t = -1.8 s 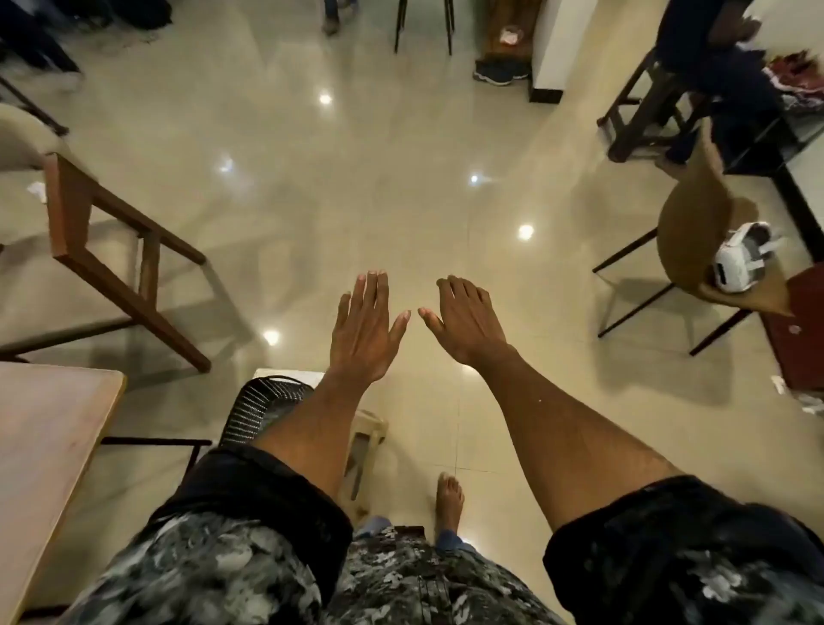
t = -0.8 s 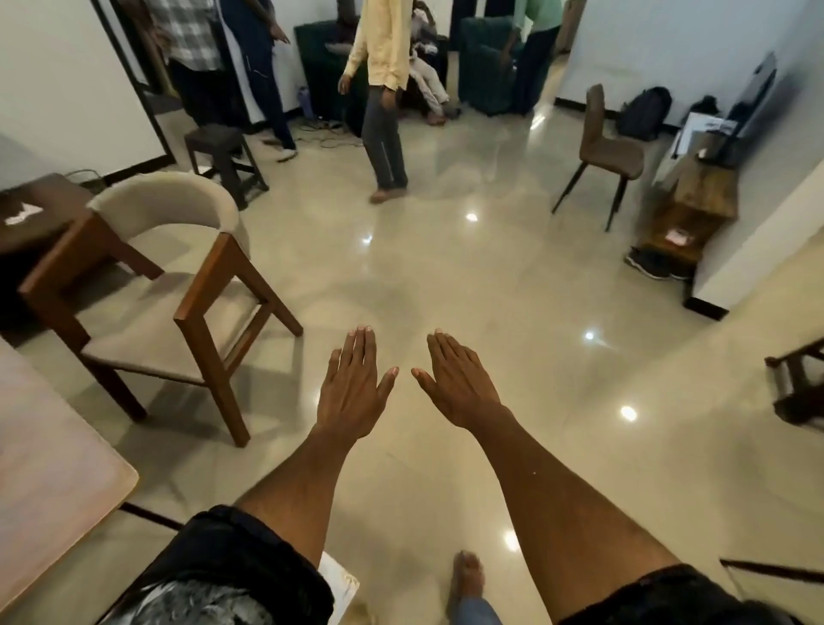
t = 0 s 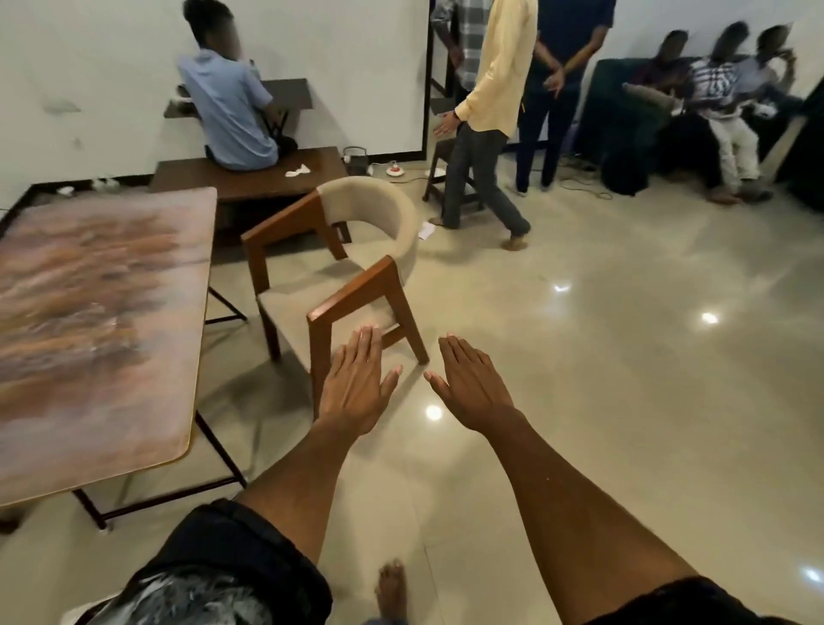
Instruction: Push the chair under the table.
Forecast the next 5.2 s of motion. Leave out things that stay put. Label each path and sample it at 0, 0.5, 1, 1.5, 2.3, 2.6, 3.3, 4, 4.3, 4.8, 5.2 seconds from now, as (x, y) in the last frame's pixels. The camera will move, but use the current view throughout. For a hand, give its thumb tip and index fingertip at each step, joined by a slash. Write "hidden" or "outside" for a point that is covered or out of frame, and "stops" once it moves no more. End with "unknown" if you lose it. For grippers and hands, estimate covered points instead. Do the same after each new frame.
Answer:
left hand: (398, 363)/(376, 324) (369, 289)/(341, 267) (385, 223)/(355, 214) (394, 200)/(364, 199) (380, 180)/(352, 187) (385, 172)/(355, 184) (385, 181)/(358, 190) (406, 198)/(378, 213) (407, 206)/(385, 209) (408, 230)/(405, 235) (403, 246)/(389, 253)
right hand: (428, 366)/(445, 338) (403, 286)/(414, 263) (413, 225)/(413, 209) (416, 193)/(411, 195) (393, 182)/(387, 174) (393, 178)/(383, 171) (385, 192)/(373, 192) (381, 185)/(361, 196) (385, 180)/(364, 190) (401, 200)/(396, 208) (397, 203)/(382, 216)

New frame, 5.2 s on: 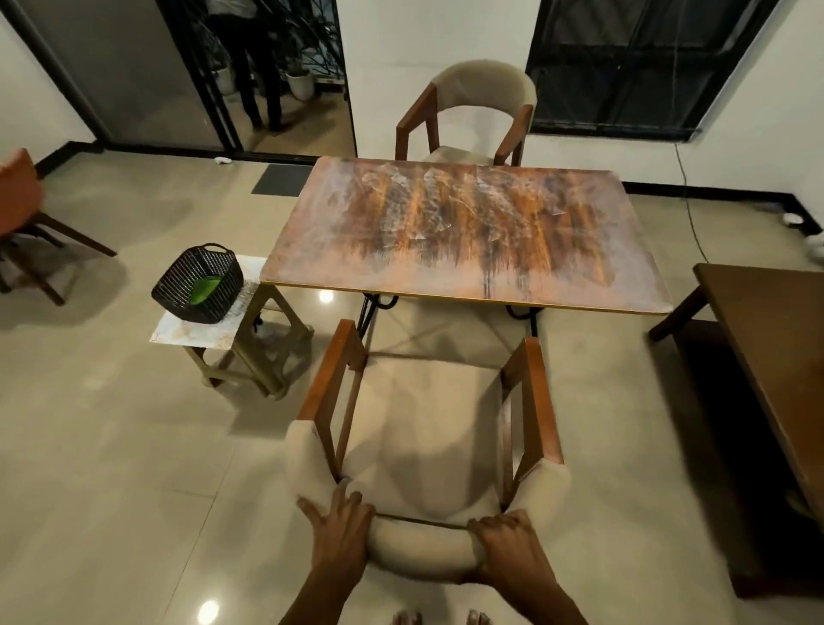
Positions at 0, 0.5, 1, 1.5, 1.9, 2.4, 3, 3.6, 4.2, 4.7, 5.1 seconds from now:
wooden armchair with beige upholstery: (427, 451) (435, 423) (435, 422) (435, 410) (434, 409) (414, 392) stops
left hand: (368, 565)/(369, 526) (379, 491)/(390, 449) (395, 501)/(361, 426) (392, 482)/(374, 410) (390, 484)/(382, 411) (457, 407)/(430, 343) (506, 366)/(482, 316) (624, 361)/(596, 314) (648, 302)/(617, 266) (665, 260)/(637, 230) (676, 241)/(646, 214)
right hand: (462, 596)/(473, 556) (471, 512)/(479, 469) (472, 511)/(497, 457) (482, 495)/(491, 447) (481, 493)/(490, 448) (502, 395)/(529, 369) (563, 354)/(585, 322) (670, 354)/(680, 322) (679, 299)/(687, 276) (696, 252)/(696, 233) (704, 233)/(700, 216)

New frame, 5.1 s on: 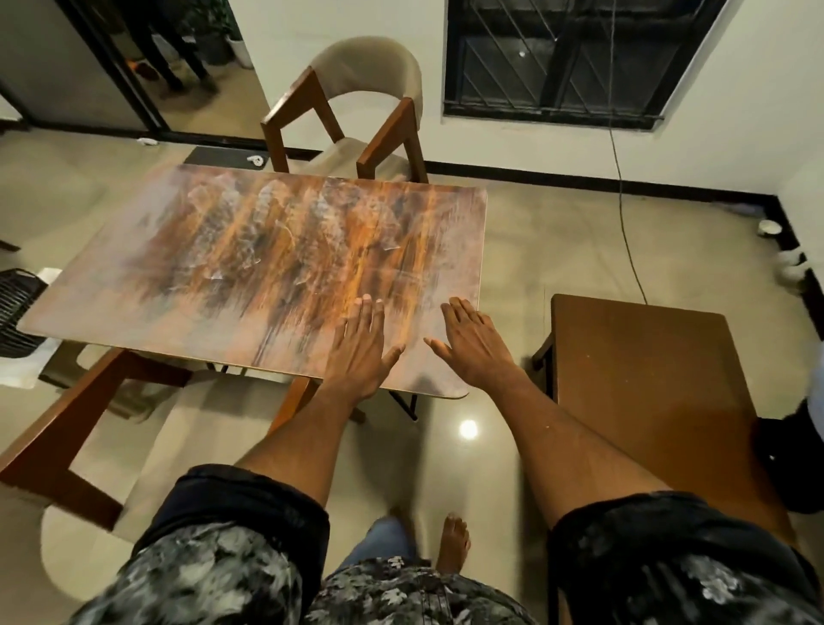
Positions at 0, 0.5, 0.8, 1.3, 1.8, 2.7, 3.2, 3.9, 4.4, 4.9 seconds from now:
left hand: (399, 342)/(374, 299) (423, 258)/(397, 246) (414, 245)/(387, 219) (443, 215)/(412, 198) (468, 188)/(439, 173) (460, 112)/(434, 101) (487, 58)/(462, 49) (456, 46)/(427, 30) (413, 31)/(390, 30) (403, 40)/(383, 47)
right hand: (430, 335)/(448, 303) (451, 256)/(465, 231) (443, 231)/(452, 209) (469, 206)/(468, 185) (490, 182)/(490, 168) (478, 102)/(476, 92) (506, 59)/(502, 51) (460, 24)/(453, 27) (419, 14)/(406, 12) (395, 24)/(377, 26)

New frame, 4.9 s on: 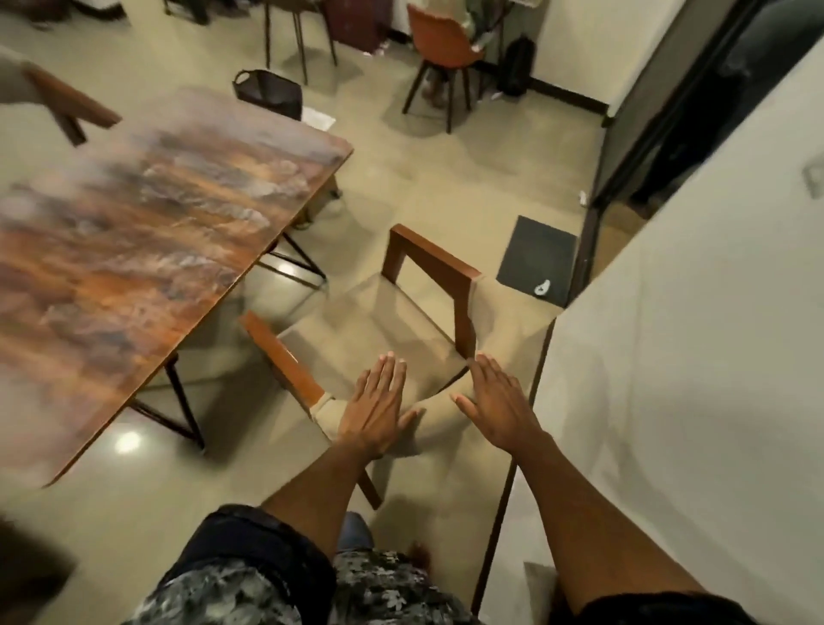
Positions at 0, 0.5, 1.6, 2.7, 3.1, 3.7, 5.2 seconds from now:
wooden armchair with beige upholstery: (380, 348) (385, 353) (401, 355) (360, 334) (359, 333) (350, 335) (275, 336)
left hand: (418, 402)/(399, 358) (421, 434)/(393, 383) (458, 414)/(427, 399) (476, 324)/(414, 324) (469, 332)/(414, 325) (444, 332)/(394, 319) (397, 80)/(356, 48)
right hand: (455, 389)/(471, 356) (455, 397)/(464, 351) (515, 365)/(492, 336) (483, 305)/(452, 273) (482, 311)/(450, 279) (460, 298)/(430, 278) (415, 32)/(406, 4)

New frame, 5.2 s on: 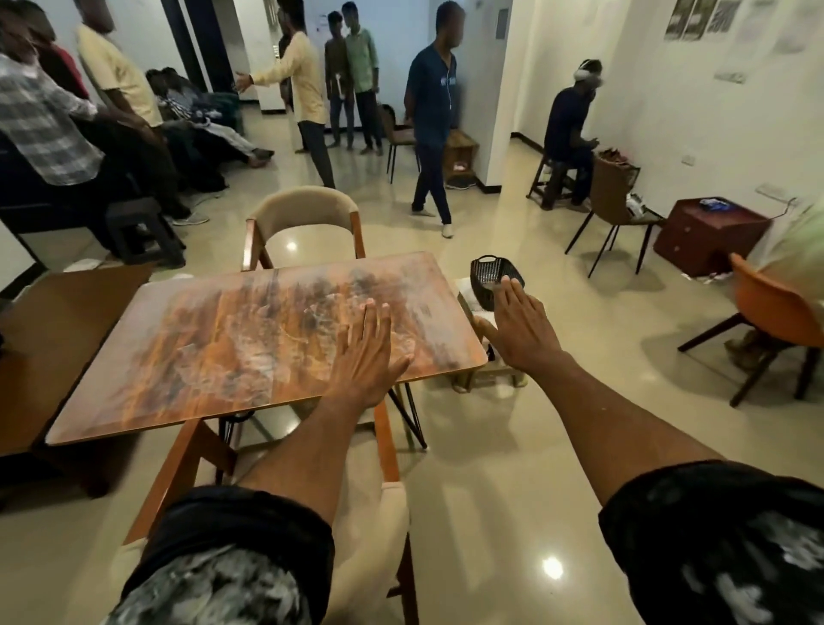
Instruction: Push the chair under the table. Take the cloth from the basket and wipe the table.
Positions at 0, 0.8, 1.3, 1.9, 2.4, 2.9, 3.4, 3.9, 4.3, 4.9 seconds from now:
left hand: (410, 351)/(382, 304) (526, 328)/(503, 290) (552, 287)/(533, 256) (569, 268)/(547, 241) (559, 250)/(535, 232) (543, 237)/(523, 219) (519, 226)/(501, 212) (505, 235)/(488, 227) (495, 267)/(487, 259) (490, 295)/(487, 291)
right hand: (478, 315)/(499, 283) (557, 319)/(573, 297) (576, 280)/(590, 262) (592, 259)/(597, 243) (576, 250)/(581, 236) (561, 233)/(564, 221) (533, 220)/(533, 210) (520, 230)/(520, 223) (508, 272)/(504, 266) (509, 294)/(504, 286)

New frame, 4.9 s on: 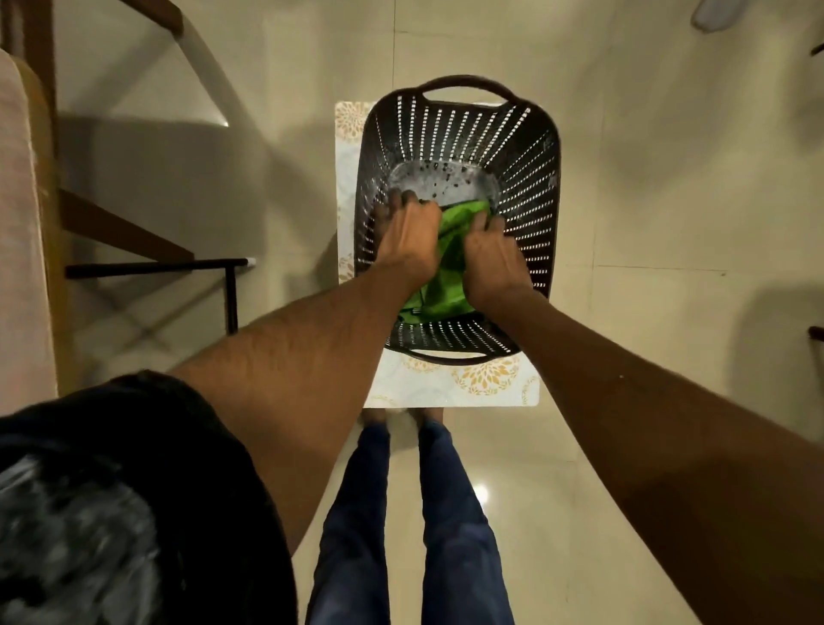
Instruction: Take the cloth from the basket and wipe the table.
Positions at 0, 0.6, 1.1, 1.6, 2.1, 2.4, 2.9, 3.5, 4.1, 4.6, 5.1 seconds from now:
green cloth: (448, 258) (528, 234) hidden outside outside outside outside outside outside outside outside
left hand: (420, 247)/(421, 216) (432, 311)/(498, 160) unknown
right hand: (481, 274)/(485, 217) (513, 230)/(473, 184) unknown

